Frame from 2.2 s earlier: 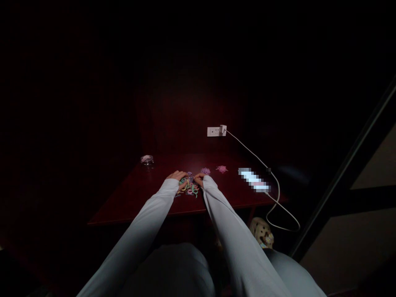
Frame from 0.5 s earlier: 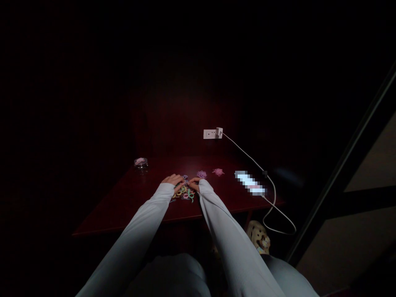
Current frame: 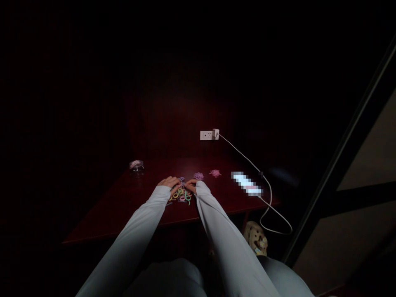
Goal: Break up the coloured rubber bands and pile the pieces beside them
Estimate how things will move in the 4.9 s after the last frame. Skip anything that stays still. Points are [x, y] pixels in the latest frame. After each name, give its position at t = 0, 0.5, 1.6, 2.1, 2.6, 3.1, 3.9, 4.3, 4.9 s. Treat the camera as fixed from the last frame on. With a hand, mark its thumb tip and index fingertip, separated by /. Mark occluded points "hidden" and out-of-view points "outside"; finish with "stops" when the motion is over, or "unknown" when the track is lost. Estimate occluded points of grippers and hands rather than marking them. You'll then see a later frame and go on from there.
left hand: [179, 184]/[180, 185] [179, 184]/[179, 185] [177, 182]/[178, 182] [180, 191]/[180, 179] [176, 190]/[178, 183] [176, 188]/[178, 184] [177, 184]/[179, 183] [173, 177]/[176, 180] [167, 177]/[167, 181]
right hand: [181, 184]/[184, 187] [182, 182]/[183, 186] [185, 180]/[187, 180] [183, 180]/[183, 182] [178, 187]/[177, 182] [178, 187]/[177, 182] [179, 187]/[178, 183] [184, 178]/[182, 178] [176, 188]/[177, 181]

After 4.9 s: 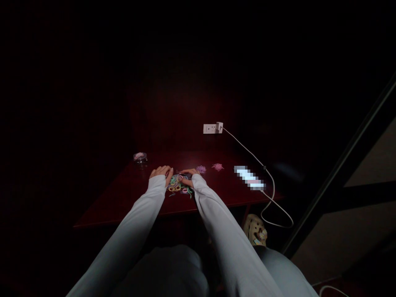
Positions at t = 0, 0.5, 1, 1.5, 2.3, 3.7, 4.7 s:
left hand: [170, 169]/[170, 173] [171, 169]/[172, 176] [166, 166]/[170, 171] [162, 166]/[163, 171] [169, 168]/[168, 171] [172, 172]/[173, 174] [175, 171]/[176, 173]
right hand: [179, 180]/[180, 173] [182, 177]/[181, 177] [181, 175]/[181, 171] [170, 190]/[170, 177] [180, 174]/[180, 173] [180, 177]/[180, 174] [184, 172]/[181, 172]

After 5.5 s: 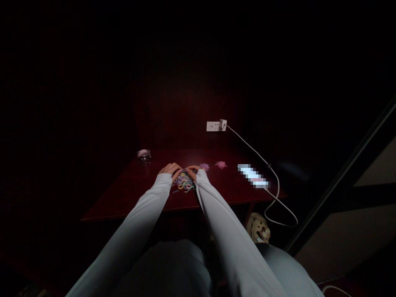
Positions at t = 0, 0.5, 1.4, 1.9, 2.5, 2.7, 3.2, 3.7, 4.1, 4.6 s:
right hand: [186, 169]/[185, 170] [189, 168]/[188, 169] [204, 163]/[204, 166] [203, 162]/[203, 163] [188, 173]/[188, 171] [185, 173]/[185, 171] [186, 176]/[188, 173] [188, 172]/[190, 173] [207, 168]/[209, 169] [207, 167]/[210, 166]

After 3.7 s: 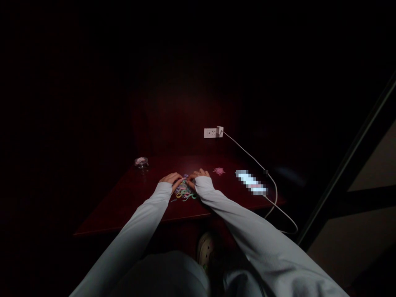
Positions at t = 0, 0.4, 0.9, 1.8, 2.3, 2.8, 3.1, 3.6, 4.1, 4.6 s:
pile of multicoloured rubber bands: [185, 191] [185, 191] [185, 191] [179, 188] stops
left hand: [181, 179]/[182, 180] [180, 177]/[182, 177] [180, 177]/[183, 177] [167, 174]/[168, 177] [170, 176]/[170, 179] [174, 177]/[175, 180] [171, 183]/[176, 181] [173, 189]/[178, 183] [175, 185]/[177, 184] [176, 179]/[178, 177]
right hand: [186, 179]/[188, 181] [205, 175]/[207, 176] [204, 174]/[208, 173] [186, 195]/[183, 183] [180, 200]/[176, 190] [185, 195]/[183, 184] [185, 195]/[183, 185] [186, 196]/[184, 184] [186, 196]/[184, 185] [184, 196]/[180, 187]

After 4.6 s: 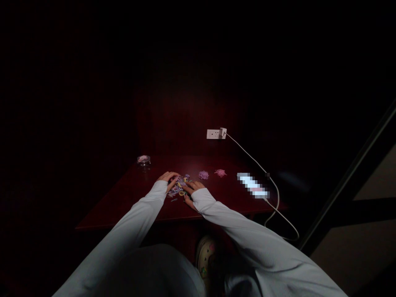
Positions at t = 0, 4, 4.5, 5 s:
pile of multicoloured rubber bands: [179, 187] [188, 189] stops
right hand: [185, 196]/[181, 187] [206, 174]/[207, 174] [195, 181]/[195, 182] [191, 190]/[190, 186]

